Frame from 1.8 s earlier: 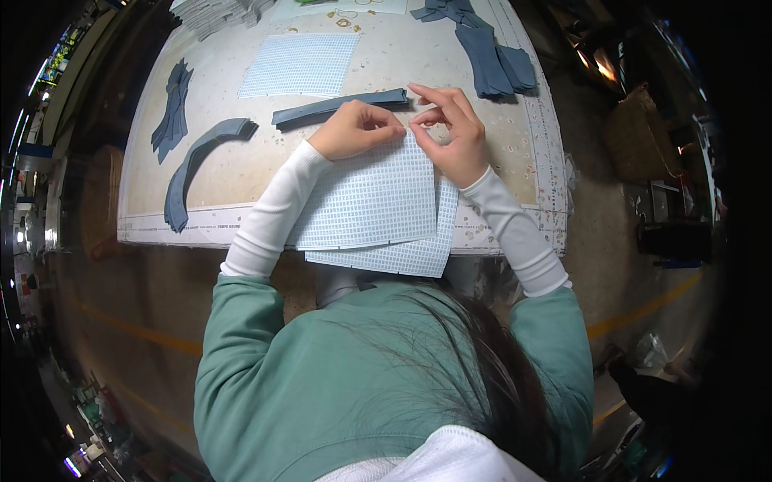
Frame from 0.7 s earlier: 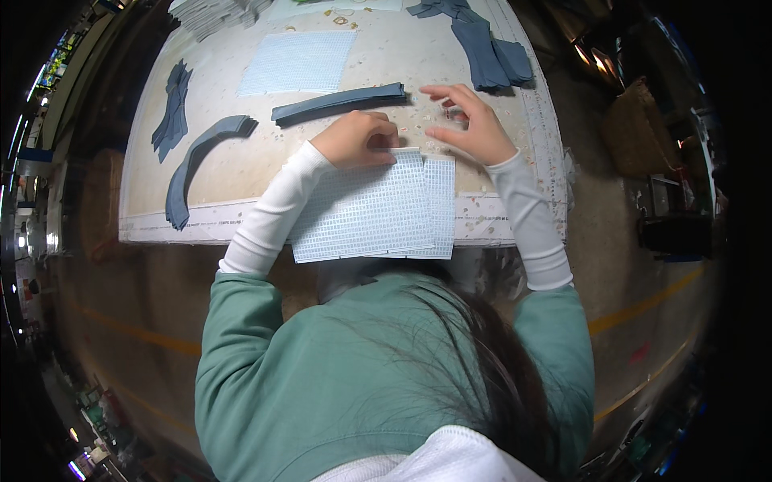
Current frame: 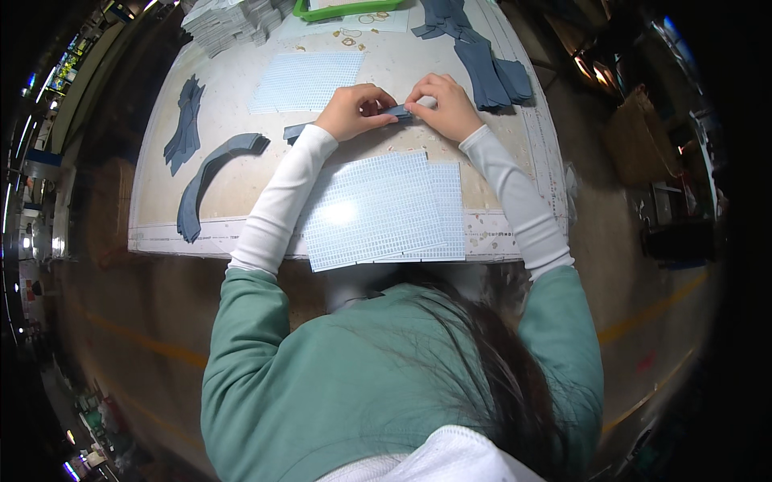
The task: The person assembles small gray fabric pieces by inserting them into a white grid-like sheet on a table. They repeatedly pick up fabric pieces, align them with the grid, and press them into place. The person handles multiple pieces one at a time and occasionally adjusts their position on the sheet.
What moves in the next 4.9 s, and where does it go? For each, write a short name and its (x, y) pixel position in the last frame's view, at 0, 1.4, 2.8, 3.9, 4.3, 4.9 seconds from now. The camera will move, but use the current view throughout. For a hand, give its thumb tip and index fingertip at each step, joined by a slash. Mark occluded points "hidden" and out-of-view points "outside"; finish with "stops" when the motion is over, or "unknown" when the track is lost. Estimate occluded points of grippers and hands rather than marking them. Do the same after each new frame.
bundle of narrow gray fabric strips: (392, 114) (388, 115) (388, 115) (386, 114) (391, 114) (375, 106)
right hand: (410, 106)/(414, 103) (409, 107)/(397, 78) (413, 110)/(400, 76) (410, 109)/(392, 69) (411, 111)/(390, 69) (408, 93)/(402, 83)

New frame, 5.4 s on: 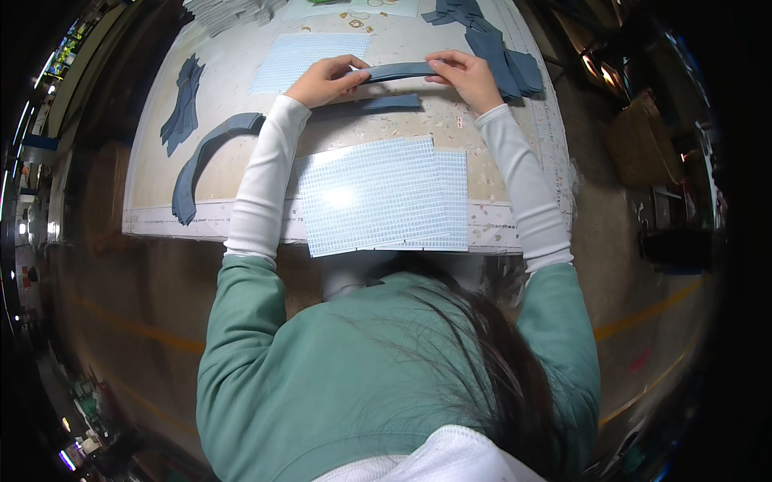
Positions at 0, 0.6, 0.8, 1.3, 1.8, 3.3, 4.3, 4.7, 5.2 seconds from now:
white grid sticker sheet: (368, 195) (375, 194) (384, 181) (394, 168) (395, 170) (390, 181) (397, 191) stops
left hand: (367, 77)/(368, 74) (383, 89)/(385, 88) (401, 116)/(399, 111) (392, 115)/(392, 114) (394, 116)/(396, 118) (395, 122)/(394, 127) (403, 109)/(402, 95) stops
right hand: (428, 66)/(424, 61) (416, 143)/(421, 132) (420, 129)/(424, 125) (429, 109)/(432, 104) (421, 112)/(421, 100) (410, 123)/(386, 94) (419, 98)/(421, 98) (418, 97)/(416, 93) (417, 98)/(404, 73)

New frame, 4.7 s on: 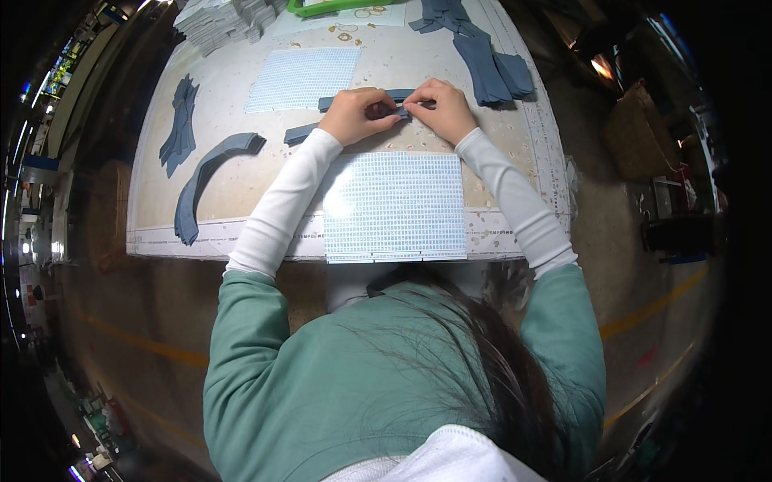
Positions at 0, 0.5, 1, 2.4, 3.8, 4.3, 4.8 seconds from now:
left hand: (393, 114)/(392, 105) (395, 117)/(391, 109) (395, 115)/(391, 106) (393, 114)/(393, 106) (376, 91)/(381, 84) (333, 86)/(330, 84) (398, 137)/(398, 130)
right hand: (410, 107)/(408, 104) (409, 109)/(395, 84) (410, 106)/(400, 80) (409, 108)/(388, 64) (399, 90)/(397, 83) (430, 82)/(433, 76) (416, 144)/(422, 139)

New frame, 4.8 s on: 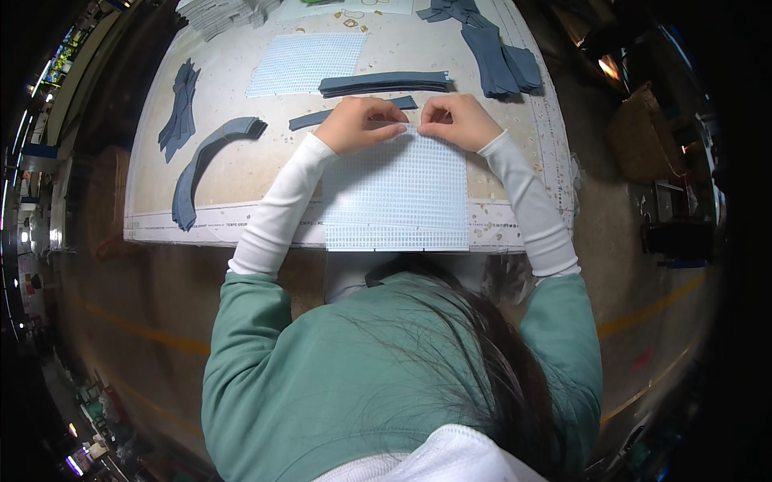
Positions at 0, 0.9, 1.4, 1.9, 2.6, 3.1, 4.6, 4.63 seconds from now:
left hand: (402, 125)/(402, 117) (391, 115)/(397, 117) (393, 121)/(396, 122) (399, 113)/(398, 100) (401, 110)/(399, 99) (400, 109)/(400, 96) (334, 75)/(341, 66) (336, 76)/(344, 68)
right hand: (421, 133)/(426, 128) (419, 112)/(417, 101) (421, 105)/(420, 75) (411, 103)/(416, 100) (418, 93)/(414, 84) (423, 93)/(420, 78) (437, 69)/(427, 64) (439, 70)/(428, 66)

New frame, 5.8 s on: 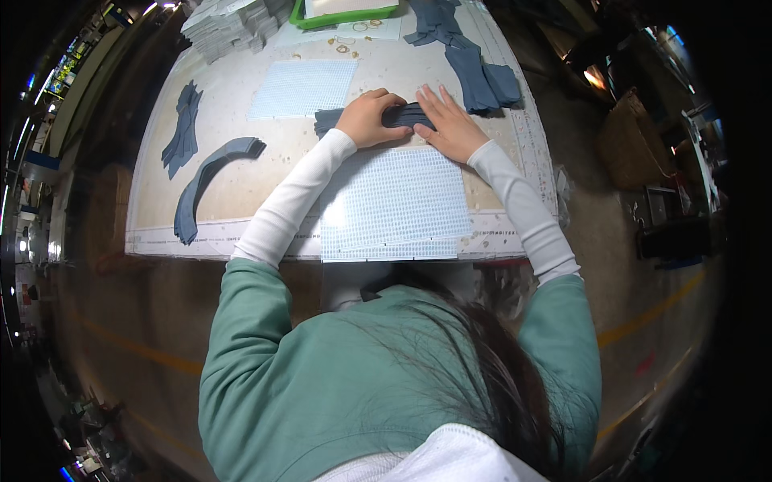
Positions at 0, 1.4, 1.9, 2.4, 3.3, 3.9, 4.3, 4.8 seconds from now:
bundle of narrow gray fabric strips: (398, 116) (267, 91) (345, 107) (339, 110) (344, 135) (203, 182) (201, 195) (201, 195)
yellow rubber band: hidden (361, 34) (388, 42) (339, 67) (355, 118) (214, 162) stops
left hand: (406, 129)/(400, 106) (235, 83)/(264, 54) (323, 73)/(357, 71) (319, 76)/(347, 71) (359, 152)/(343, 122) (223, 172)/(202, 146) (404, 76)/(408, 73) (472, 85)/(456, 93)
right hand: (415, 127)/(425, 89) (357, 37)/(360, 35) (381, 33)/(366, 32) (422, 82)/(369, 66) (352, 140)/(345, 108) (432, 70)/(425, 59) (499, 87)/(499, 86) (476, 99)/(473, 104)

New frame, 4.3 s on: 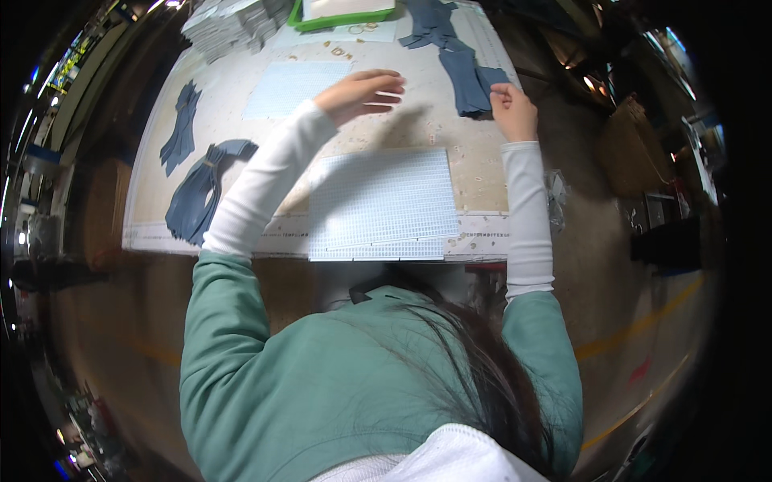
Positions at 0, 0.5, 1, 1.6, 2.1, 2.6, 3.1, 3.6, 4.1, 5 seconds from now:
stack of wide gray fabric pieces: (464, 80) (464, 74) (430, 91) (359, 112) (361, 110) (362, 102) stops
white grid sticker sheet: (289, 88) (289, 88) (289, 88) (310, 90) (304, 89) (274, 48) (345, 166) (368, 166) (370, 175) (382, 196)
left hand: (395, 78)/(400, 76) (466, 88)/(450, 96) (404, 94)/(399, 98) (317, 75)/(313, 55) (309, 77)/(302, 59) (255, 37)/(253, 32) (341, 117)/(347, 104) (381, 123)/(383, 114) (384, 130)/(387, 124) (383, 150)/(382, 149)
right hand: (492, 90)/(493, 89) (470, 101)/(467, 107) (458, 103)/(456, 93) (379, 131)/(371, 91) (381, 128)/(373, 95) (376, 113)/(375, 73) (397, 108)/(389, 80) (398, 128)/(410, 84) (405, 124)/(405, 118) (398, 143)/(400, 140)

